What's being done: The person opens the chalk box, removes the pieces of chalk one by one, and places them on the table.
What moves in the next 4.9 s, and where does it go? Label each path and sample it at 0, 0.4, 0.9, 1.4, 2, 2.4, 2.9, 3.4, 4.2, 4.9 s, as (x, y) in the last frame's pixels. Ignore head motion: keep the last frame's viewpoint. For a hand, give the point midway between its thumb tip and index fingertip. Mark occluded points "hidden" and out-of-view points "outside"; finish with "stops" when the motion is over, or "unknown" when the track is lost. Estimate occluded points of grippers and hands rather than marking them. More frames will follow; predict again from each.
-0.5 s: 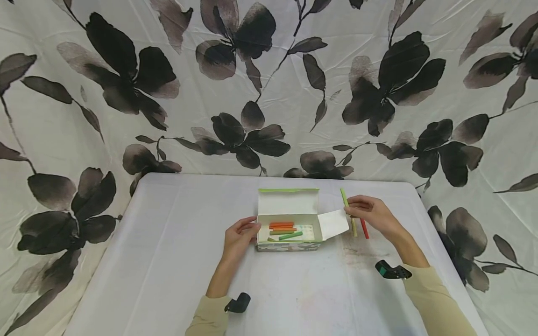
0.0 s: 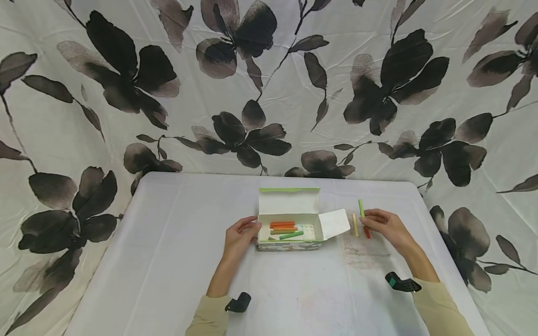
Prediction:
light green chalk stick: (361, 209) (368, 218) (371, 225) stops
light green chalk stick: hidden hidden hidden hidden hidden hidden hidden hidden (289, 239) (294, 227)
right hand: (352, 214) (359, 222) (363, 229) (363, 222) (349, 204) (328, 203) (301, 217) (286, 230) (284, 237) (290, 227)

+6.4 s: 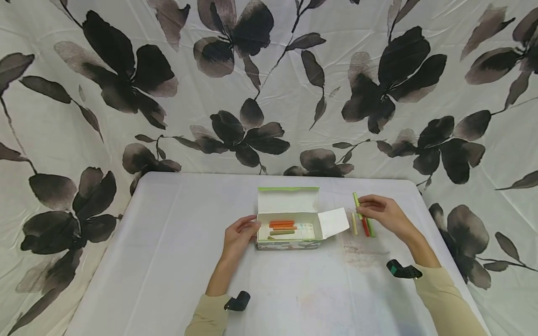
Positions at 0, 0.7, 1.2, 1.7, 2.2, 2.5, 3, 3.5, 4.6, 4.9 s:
light green chalk stick: (357, 205) (374, 217) (376, 226) stops
right hand: (349, 204) (365, 217) (366, 225) (367, 222) (361, 208) (351, 203) (325, 201) (299, 213) (277, 238) (279, 239)

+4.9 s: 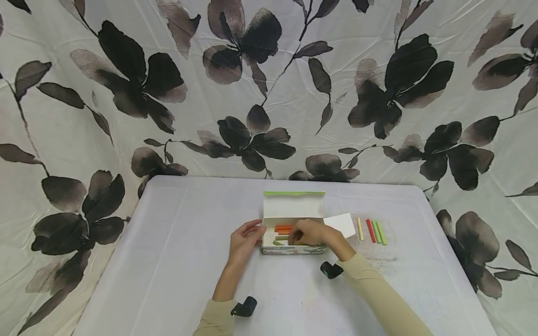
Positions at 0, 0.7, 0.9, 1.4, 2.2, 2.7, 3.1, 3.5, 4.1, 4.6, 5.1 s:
darker green chalk stick: (294, 243) (297, 238) (301, 234) (321, 222) (360, 214) (371, 225) (370, 235) (366, 237) stops
right hand: (285, 243) (289, 238) (290, 231) (308, 213) (351, 204) (362, 213) (360, 223) (356, 224) (354, 224) (354, 214) (339, 207)

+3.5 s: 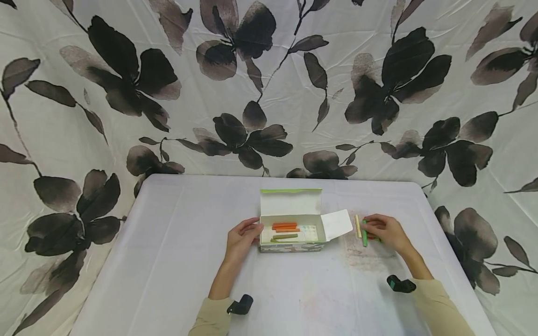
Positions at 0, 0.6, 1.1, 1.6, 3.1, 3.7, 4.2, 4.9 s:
olive chalk stick: (280, 241) (280, 241) (280, 241) (280, 241) (280, 241) (280, 241) (286, 237) (308, 219)
right hand: (354, 222) (352, 222) (352, 211) (336, 204) (279, 240) (280, 243) (285, 236) (302, 219)

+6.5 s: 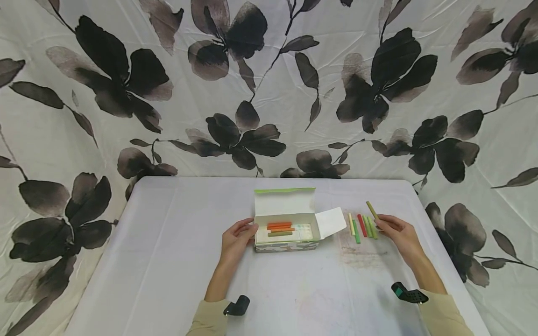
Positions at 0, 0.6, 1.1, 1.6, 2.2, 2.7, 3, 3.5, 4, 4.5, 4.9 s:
olive chalk stick: (373, 213) (380, 227) stops
olive chalk stick: (280, 233) (280, 233) (280, 233) (280, 233) (280, 233) (280, 233) (280, 233) (280, 233) (279, 234) (282, 230) (296, 228)
right hand: (367, 216) (374, 231) (373, 233) (369, 218) (345, 204) (311, 208) (293, 218) (278, 232) (273, 235) (273, 233) (288, 226)

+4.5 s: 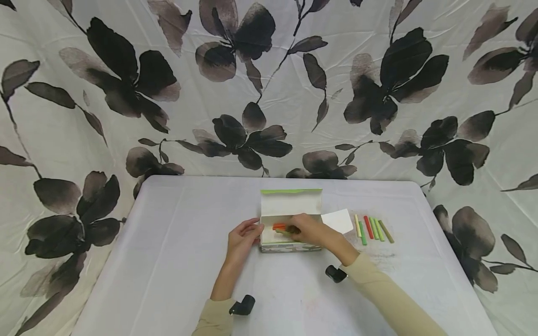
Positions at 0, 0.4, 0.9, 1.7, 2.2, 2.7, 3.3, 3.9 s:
olive chalk stick: (288, 231) (302, 229) (321, 213) (365, 219) (372, 237) (364, 250) (360, 254) (361, 256)
right hand: (279, 233) (294, 227) (315, 218) (357, 222) (364, 240) (356, 255) (353, 255) (355, 230)

